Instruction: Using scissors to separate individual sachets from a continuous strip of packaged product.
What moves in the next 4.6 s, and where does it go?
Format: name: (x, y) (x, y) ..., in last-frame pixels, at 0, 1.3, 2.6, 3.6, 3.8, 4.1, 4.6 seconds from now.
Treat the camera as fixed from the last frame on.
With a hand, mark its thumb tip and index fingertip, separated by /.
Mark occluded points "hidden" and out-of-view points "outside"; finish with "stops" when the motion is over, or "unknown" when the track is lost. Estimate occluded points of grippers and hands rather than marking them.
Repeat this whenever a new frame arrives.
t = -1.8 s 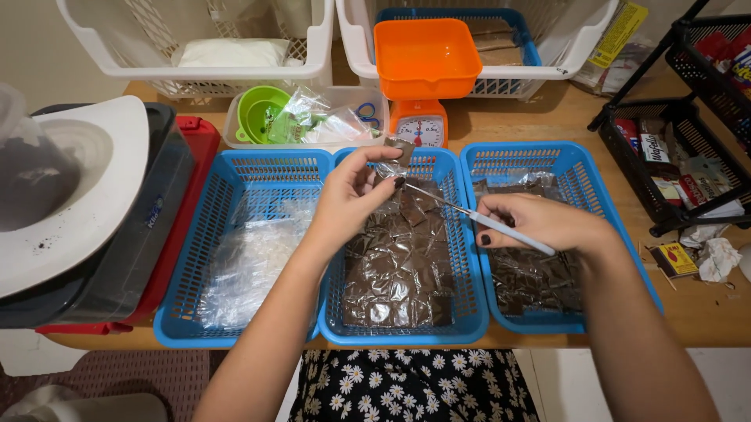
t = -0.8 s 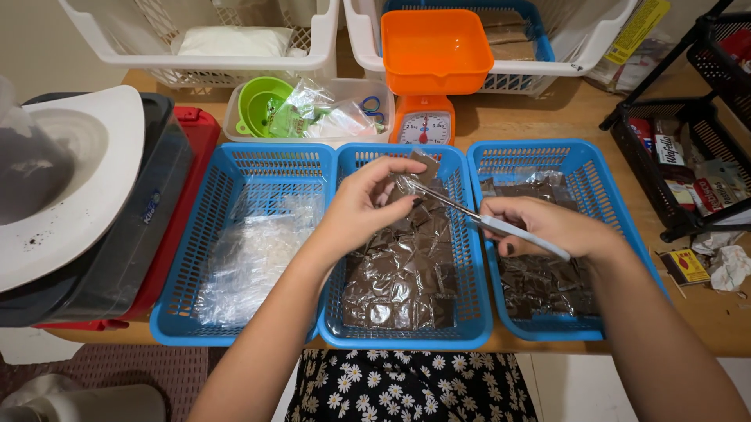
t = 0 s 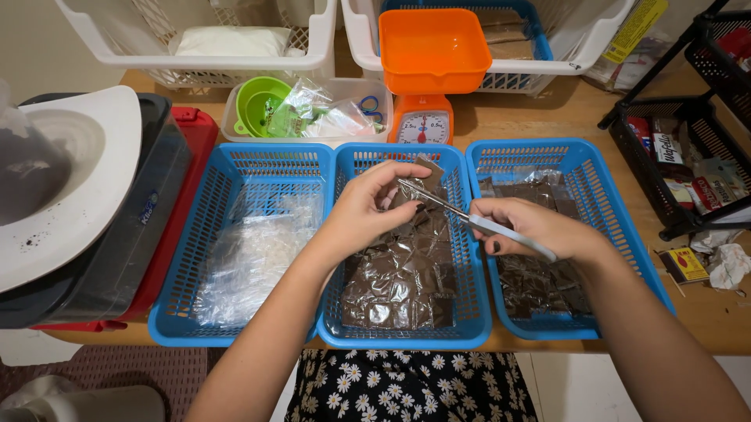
left hand: (415, 205)/(427, 172) (414, 206)/(425, 172) (417, 209)/(428, 177) (413, 202)/(418, 189) (415, 201)/(420, 188) (412, 206)/(417, 194) (411, 206)/(416, 195)
right hand: (476, 250)/(479, 242) (479, 251)/(481, 242) (475, 254)/(481, 242) (484, 257)/(477, 246) (487, 253)/(476, 246) (494, 259)/(478, 249) (494, 253)/(490, 248)

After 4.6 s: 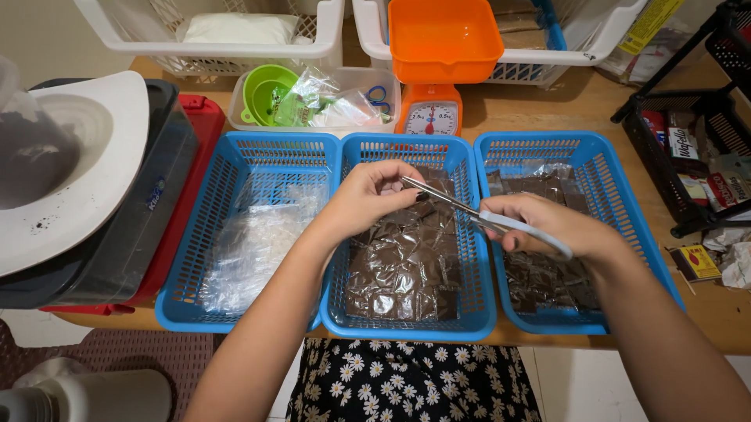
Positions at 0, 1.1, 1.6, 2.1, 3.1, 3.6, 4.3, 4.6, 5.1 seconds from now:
gray-handled scissors: (481, 216) (478, 210) (485, 210) (485, 210) (474, 212) (473, 212) (471, 213) (467, 216) (487, 182)
strip of brown powder sachets: (425, 191) (429, 185) (427, 179) (426, 180) (430, 189) (433, 191) (437, 198) stops
left hand: (417, 198)/(423, 187) (423, 192)/(430, 173) (418, 192)/(425, 169) (416, 191)/(424, 167) (423, 202)/(430, 177) (427, 206)/(432, 176) (436, 212)/(440, 180) (439, 217)/(445, 186) (432, 211)/(440, 178)
right hand: (502, 245)/(497, 241) (490, 250)/(488, 236) (500, 248)/(491, 234) (498, 247)/(497, 233) (486, 255)/(486, 235) (489, 255)/(485, 238) (484, 255)/(480, 235) (484, 258)/(475, 236) (475, 222)/(474, 207)

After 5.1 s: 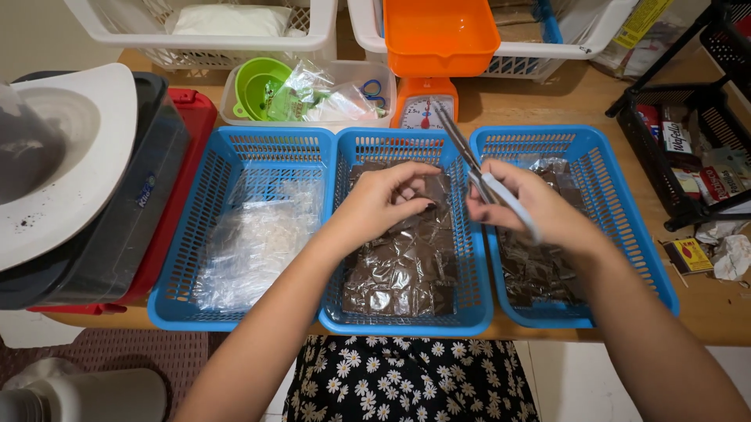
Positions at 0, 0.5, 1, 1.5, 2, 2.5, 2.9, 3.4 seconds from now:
gray-handled scissors: (483, 176) (468, 183) (492, 152) (486, 193) (477, 209) (476, 210) stops
strip of brown powder sachets: (433, 195) (440, 201) (448, 193) (408, 159) (420, 176) (420, 180) (421, 181) (425, 185)
left hand: (428, 205)/(436, 172) (438, 209)/(447, 184) (434, 207)/(447, 191) (402, 171)/(407, 142) (406, 190)/(417, 156) (409, 195)/(421, 160) (417, 196)/(429, 157) (420, 199)/(434, 158)
right hand: (471, 216)/(470, 201) (449, 214)/(452, 188) (464, 188)/(473, 170) (485, 232)/(494, 210) (476, 243)/(483, 228) (476, 244)/(485, 231) (476, 245)/(485, 231) (472, 251)/(480, 232)

